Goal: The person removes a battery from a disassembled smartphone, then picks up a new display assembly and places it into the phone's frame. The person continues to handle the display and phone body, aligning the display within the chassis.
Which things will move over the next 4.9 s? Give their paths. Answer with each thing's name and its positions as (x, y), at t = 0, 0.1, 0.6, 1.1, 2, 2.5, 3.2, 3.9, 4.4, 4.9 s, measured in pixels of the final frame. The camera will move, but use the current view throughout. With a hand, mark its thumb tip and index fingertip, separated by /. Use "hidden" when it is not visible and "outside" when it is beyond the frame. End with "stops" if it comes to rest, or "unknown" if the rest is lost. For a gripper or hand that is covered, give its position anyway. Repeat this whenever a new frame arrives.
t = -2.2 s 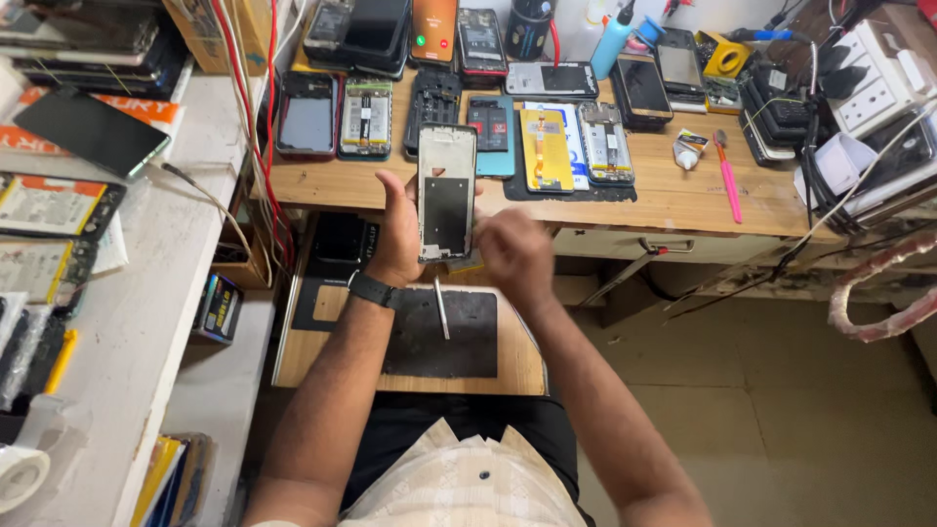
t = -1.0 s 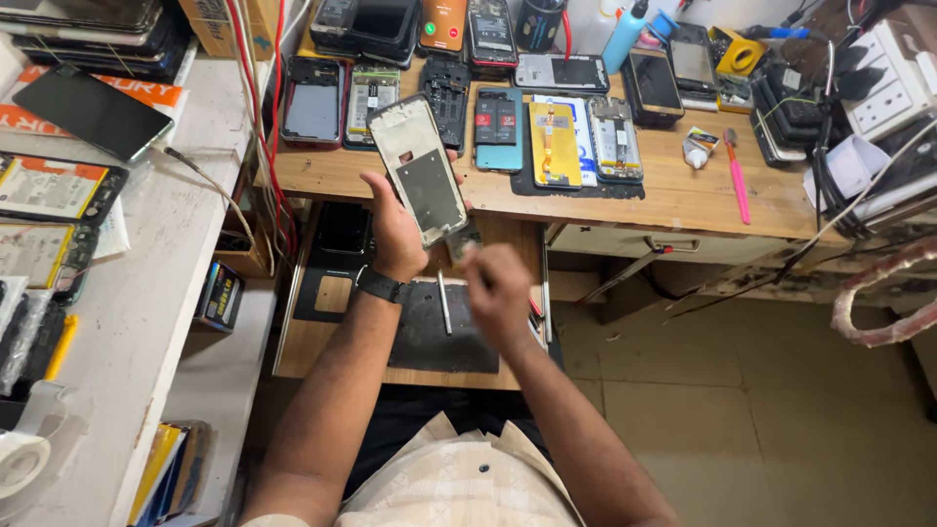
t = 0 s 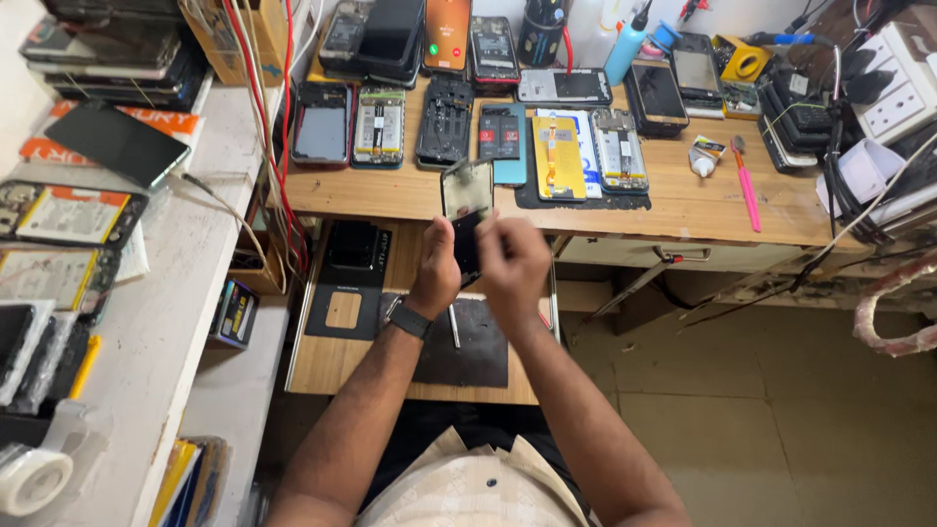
smartphone chassis frame: (468, 218) (465, 220) (464, 216) (454, 218) (419, 204) (446, 224) (485, 241) (443, 230) stops
black and green toothbrush: (485, 227) (484, 231) (499, 185) (484, 194) (501, 257) (473, 338) stops
left hand: (455, 238)/(453, 213) (451, 235)/(461, 217) (445, 227)/(449, 198) (400, 220)/(465, 202) (376, 197)/(432, 175) (409, 204)/(461, 209) (476, 275)/(466, 205) (397, 223)/(467, 212) (403, 219)/(460, 202) (400, 215)/(455, 201)
right hand: (489, 219)/(491, 232) (486, 222)/(493, 231) (505, 215)/(509, 221) (485, 226)/(483, 229) (499, 268)/(503, 257) (489, 288)/(495, 248) (522, 234)/(517, 235) (543, 186)/(572, 178) (544, 193)/(572, 184) (539, 188)/(585, 165)

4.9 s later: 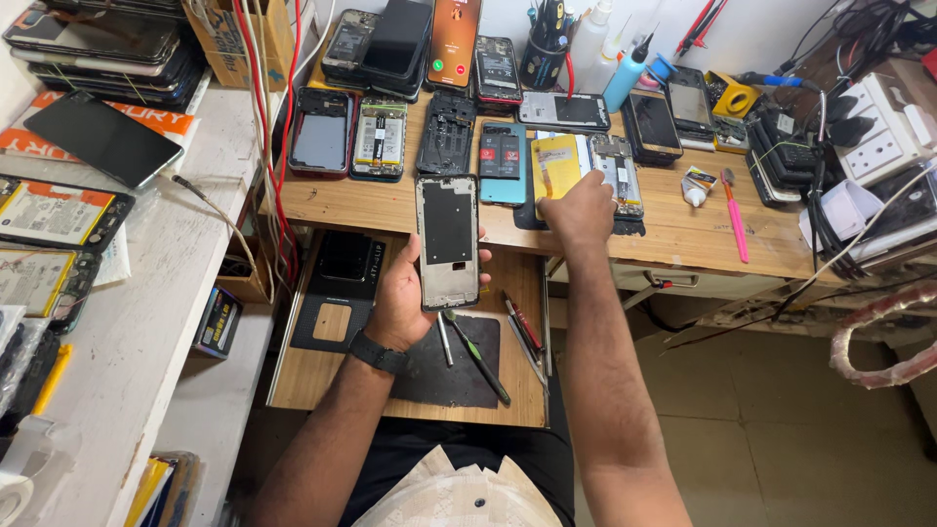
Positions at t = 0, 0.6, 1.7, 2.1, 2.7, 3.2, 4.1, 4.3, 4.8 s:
smartphone chassis frame: (448, 242) (440, 233) (460, 247) (462, 261) (483, 270) (475, 262) (481, 273) (474, 270) (458, 263)
display assembly with yellow backing: (556, 173) (546, 213) (506, 265) (499, 264) (497, 267) (488, 262) (493, 257) stops
left hand: (409, 230)/(463, 217) (403, 225)/(451, 206) (460, 277)/(453, 213) (469, 288)/(443, 193) (493, 305)/(481, 212) (484, 295)/(467, 205) (442, 239)/(440, 232) (436, 240)/(435, 236) (421, 237)/(436, 239)
right hand: (542, 206)/(589, 186) (570, 228)/(540, 217) (484, 308)/(501, 251) (486, 319)/(491, 265) (485, 322)/(487, 268) (474, 327)/(485, 263) (533, 286)/(557, 255) (539, 280)/(542, 273) (541, 281)/(549, 279)

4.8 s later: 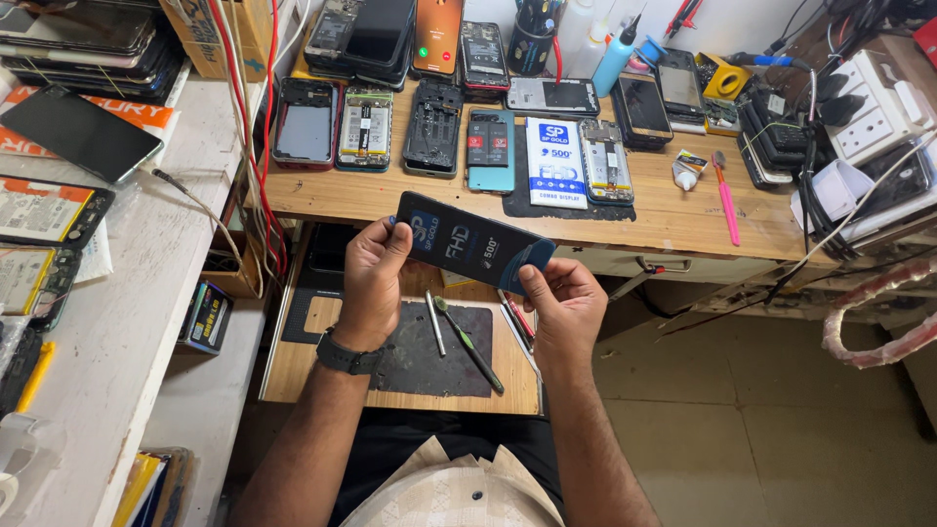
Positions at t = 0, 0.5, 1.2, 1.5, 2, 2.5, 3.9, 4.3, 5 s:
smartphone chassis frame: (442, 254) (426, 247) (447, 207) (456, 198) (453, 202) (452, 204) (447, 205) (447, 207) (417, 194)
left hand: (405, 227)/(420, 230) (380, 200)/(412, 191) (406, 165)/(435, 154) (453, 218)/(441, 161) (442, 180)/(440, 157) (445, 186)/(442, 161) (438, 186)/(437, 169) (437, 187)/(434, 169) (379, 177)/(428, 166)
right hand: (528, 270)/(536, 268) (467, 307)/(476, 295) (467, 230)/(464, 214) (473, 226)/(474, 210) (468, 231)/(471, 215) (469, 232)/(471, 216) (465, 235)/(467, 218) (464, 236)/(465, 219) (454, 277)/(470, 279)

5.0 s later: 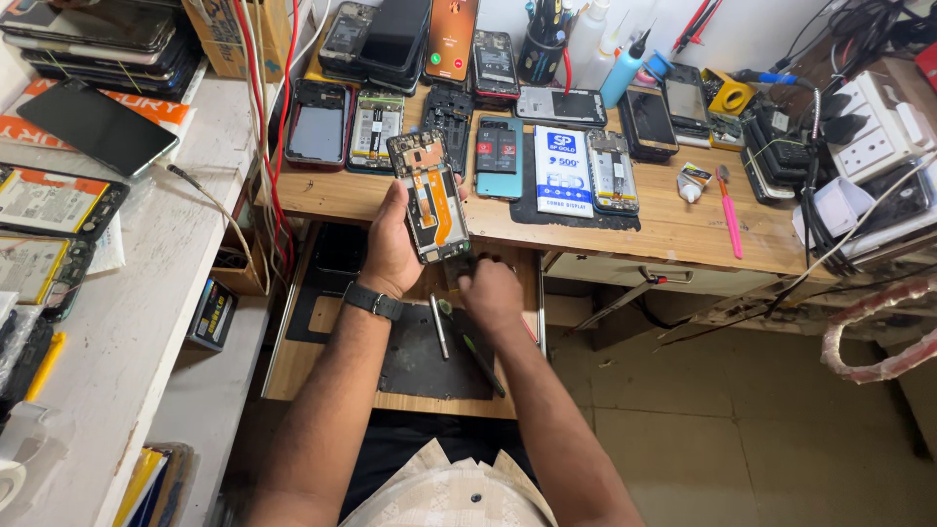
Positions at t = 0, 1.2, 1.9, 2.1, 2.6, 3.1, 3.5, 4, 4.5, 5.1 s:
smartphone chassis frame: (429, 196) (457, 187) (463, 194) (471, 202) (484, 207) (483, 199) (480, 193) (476, 188) (474, 185) (462, 173)
yellow-edged phone battery: (460, 272) (461, 228) (467, 232) (470, 239) (476, 241) (476, 233) (474, 227) (469, 221) (468, 219) (465, 210)
left hand: (392, 178)/(440, 169) (422, 198)/(450, 194) (466, 218)/(470, 199) (474, 225)/(476, 204) (487, 232)/(485, 204) (484, 223)/(483, 197) (480, 216)/(479, 189) (478, 210)/(478, 185) (476, 207)/(476, 184) (465, 196)/(466, 177)
right hand: (460, 279)/(475, 282) (476, 236)/(474, 219) (481, 236)/(493, 235) (490, 222)/(510, 199) (502, 211)/(503, 196) (500, 201)/(498, 190) (496, 192)/(492, 179) (494, 189)/(489, 173) stops

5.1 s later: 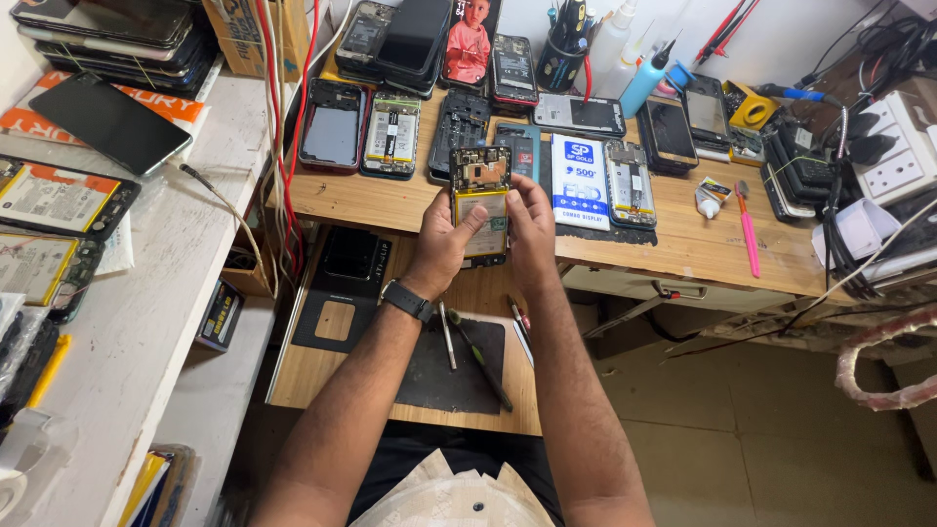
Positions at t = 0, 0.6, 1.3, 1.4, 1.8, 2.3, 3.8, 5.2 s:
smartphone chassis frame: (480, 184) (490, 159) stops
yellow-edged phone battery: (482, 222) (486, 197) stops
left hand: (483, 209)/(484, 189) (487, 191)/(491, 172) (490, 191)/(498, 177) (487, 187)/(497, 171) (493, 205)/(493, 173) (490, 206)/(496, 177) stops
right hand: (513, 196)/(507, 181) (483, 223)/(482, 201) (488, 219)/(486, 197) (487, 220)/(486, 199) (488, 220)/(487, 201) (486, 221)/(485, 203) (484, 223)/(482, 207) (484, 225)/(483, 212)

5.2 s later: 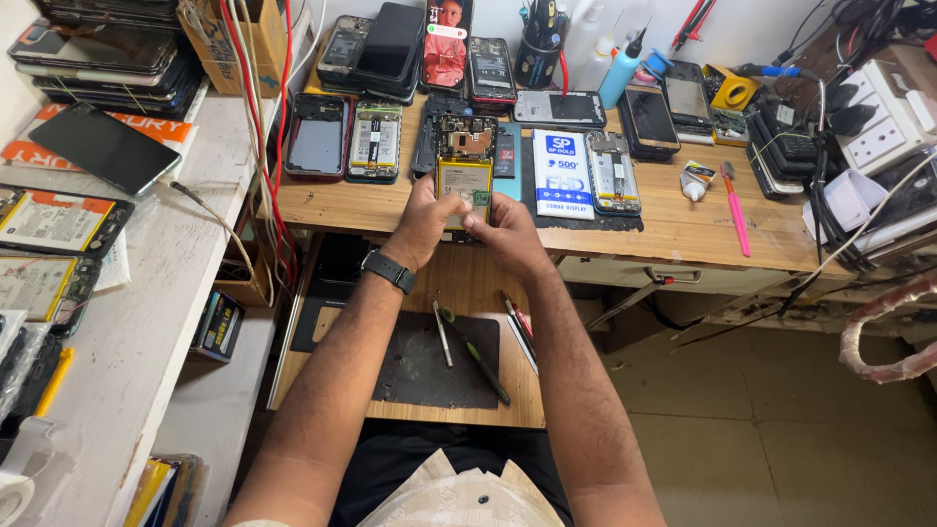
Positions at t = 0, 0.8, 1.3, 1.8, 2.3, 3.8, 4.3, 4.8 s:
smartphone chassis frame: (467, 155) (466, 155) (463, 156) (464, 156) (463, 156) (466, 155) (442, 144) (475, 177)
left hand: (464, 201)/(472, 179) (464, 202)/(472, 181) (464, 201)/(471, 181) (459, 201)/(469, 177) (464, 202)/(468, 175) (469, 185)/(472, 173) (453, 172)/(461, 160) (469, 195)/(439, 137)
right hand: (464, 220)/(462, 207) (463, 220)/(461, 206) (462, 219)/(460, 201) (464, 219)/(461, 201) (463, 219)/(460, 201) (488, 203)/(477, 209) (467, 208)/(485, 176) (502, 200)/(467, 187)

